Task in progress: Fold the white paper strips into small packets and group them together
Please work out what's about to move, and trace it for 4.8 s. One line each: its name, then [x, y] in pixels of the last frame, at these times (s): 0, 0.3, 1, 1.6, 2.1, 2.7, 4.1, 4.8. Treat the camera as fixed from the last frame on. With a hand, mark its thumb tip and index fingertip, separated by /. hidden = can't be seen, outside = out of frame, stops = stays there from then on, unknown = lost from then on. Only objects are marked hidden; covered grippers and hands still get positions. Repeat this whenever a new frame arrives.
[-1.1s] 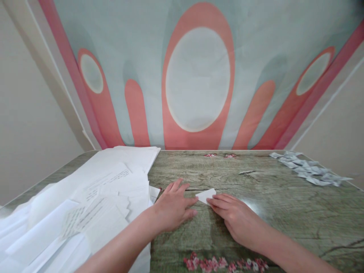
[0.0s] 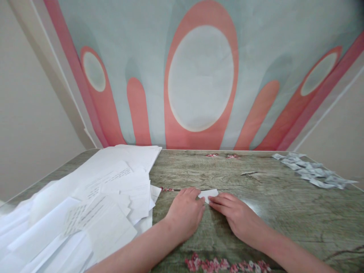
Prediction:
left hand: [204, 205]/[206, 203] [204, 206]/[206, 203] [200, 197]/[197, 192] [200, 198]/[197, 193] [200, 198]/[196, 192] [200, 198]/[197, 193] [201, 199]/[201, 193] [201, 200]/[202, 194]
right hand: [222, 210]/[207, 205] [223, 207]/[209, 205] [220, 211]/[207, 208] [219, 211]/[207, 208] [219, 212]/[207, 207] [219, 212]/[206, 208] [219, 212]/[206, 208] [218, 207]/[209, 197]

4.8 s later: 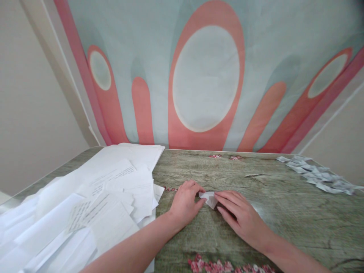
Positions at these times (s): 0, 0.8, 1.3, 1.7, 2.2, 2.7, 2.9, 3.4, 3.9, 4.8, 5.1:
small folded white paper: [210, 199] [211, 201] [211, 201] [211, 201] [212, 200] [211, 201] [211, 201] [211, 201] [211, 201] [212, 207] [214, 209]
left hand: [204, 200]/[205, 194] [205, 200]/[211, 198] [206, 201]/[211, 200] [205, 204]/[209, 203] [209, 209]/[211, 203] [208, 209]/[209, 203] [207, 210]/[205, 205] [204, 209]/[200, 205] [204, 208]/[202, 207] [208, 210]/[203, 198] [209, 213]/[203, 203]
right hand: [222, 209]/[213, 198] [219, 201]/[215, 200] [219, 202]/[213, 199] [219, 203]/[213, 200] [220, 205]/[212, 201] [223, 206]/[214, 202] [223, 206]/[215, 202] [227, 204]/[220, 203] [231, 205]/[219, 202] [220, 208]/[220, 204] [221, 208]/[223, 207]

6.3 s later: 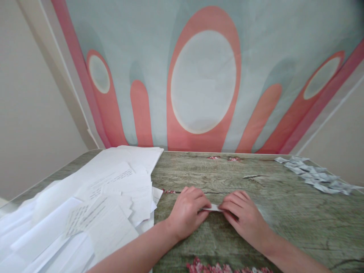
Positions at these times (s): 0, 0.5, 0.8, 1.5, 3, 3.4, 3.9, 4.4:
left hand: [207, 211]/[210, 210] [207, 213]/[209, 213] [212, 216]/[210, 215] [208, 208]/[207, 209] [212, 210]/[213, 210] [212, 217]/[215, 214] [211, 218]/[213, 215] [210, 221]/[212, 216]
right hand: [224, 208]/[221, 213] [222, 212]/[220, 216] [222, 213]/[220, 217] [220, 207]/[223, 212] [220, 207]/[222, 207] [220, 207]/[222, 207] [223, 217]/[214, 214] [223, 219]/[218, 218]

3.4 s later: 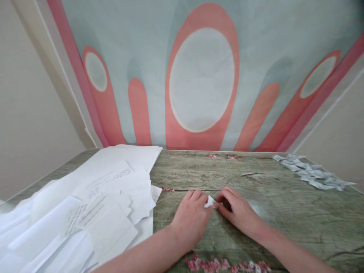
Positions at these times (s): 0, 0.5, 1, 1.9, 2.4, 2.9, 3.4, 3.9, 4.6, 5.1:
left hand: [210, 214]/[214, 211] [209, 215]/[211, 212] [208, 218]/[210, 213] [210, 230]/[209, 225] [210, 230]/[210, 224] [212, 229]/[213, 220] [209, 230]/[207, 225] [209, 230]/[207, 226] [207, 222]/[207, 223] [206, 208]/[203, 200]
right hand: [218, 204]/[220, 205] [222, 213]/[212, 211] [221, 216]/[216, 215] [227, 217]/[221, 218] [229, 214]/[217, 208] [220, 217]/[211, 211] [221, 218]/[212, 211] [231, 214]/[221, 211] [219, 207]/[218, 206] [218, 205]/[217, 206]

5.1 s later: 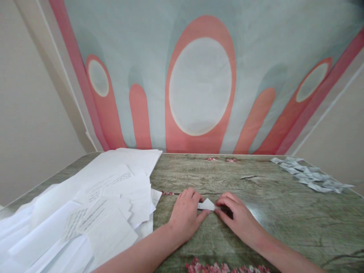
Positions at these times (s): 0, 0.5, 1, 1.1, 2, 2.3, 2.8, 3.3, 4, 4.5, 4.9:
small folded white paper: [208, 206] [208, 206] [210, 207] [210, 207] [210, 206] [211, 206] [211, 200] [211, 201] [213, 207] [213, 211] [214, 211]
left hand: [206, 211]/[203, 204] [205, 211]/[204, 205] [206, 209]/[207, 208] [207, 210]/[208, 206] [208, 209]/[210, 207] [210, 210]/[212, 210] [209, 205]/[208, 206] [209, 206]/[208, 208] [209, 210]/[215, 211] stops
right hand: [218, 209]/[217, 210] [219, 210]/[219, 211] [220, 210]/[218, 209] [220, 210]/[218, 209] [220, 209]/[218, 202] [220, 208]/[222, 207] [225, 208]/[217, 203] [225, 208]/[217, 203] [224, 210]/[219, 209] stops

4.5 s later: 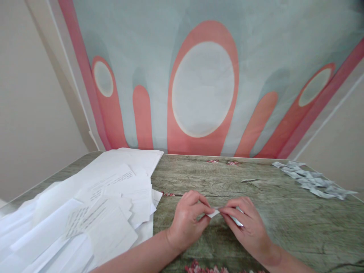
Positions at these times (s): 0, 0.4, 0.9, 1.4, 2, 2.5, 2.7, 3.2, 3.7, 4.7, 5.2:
small folded white paper: [214, 213] [214, 213] [215, 210] [214, 197] stops
left hand: [208, 214]/[215, 215] [208, 214]/[215, 214] [209, 214]/[216, 214] [204, 201]/[201, 194] [206, 197]/[204, 201] [205, 194]/[202, 196] [206, 195]/[202, 196] [206, 200]/[206, 198] [206, 202]/[207, 204] [207, 203]/[208, 203] [209, 205]/[208, 200]
right hand: [225, 213]/[220, 213] [226, 214]/[219, 213] [224, 214]/[219, 214] [225, 203]/[224, 206] [225, 204]/[224, 207] [226, 206]/[224, 210] [226, 206]/[224, 210] [226, 205]/[224, 210] [226, 204]/[224, 208] [225, 203]/[222, 203] [225, 203]/[226, 201]

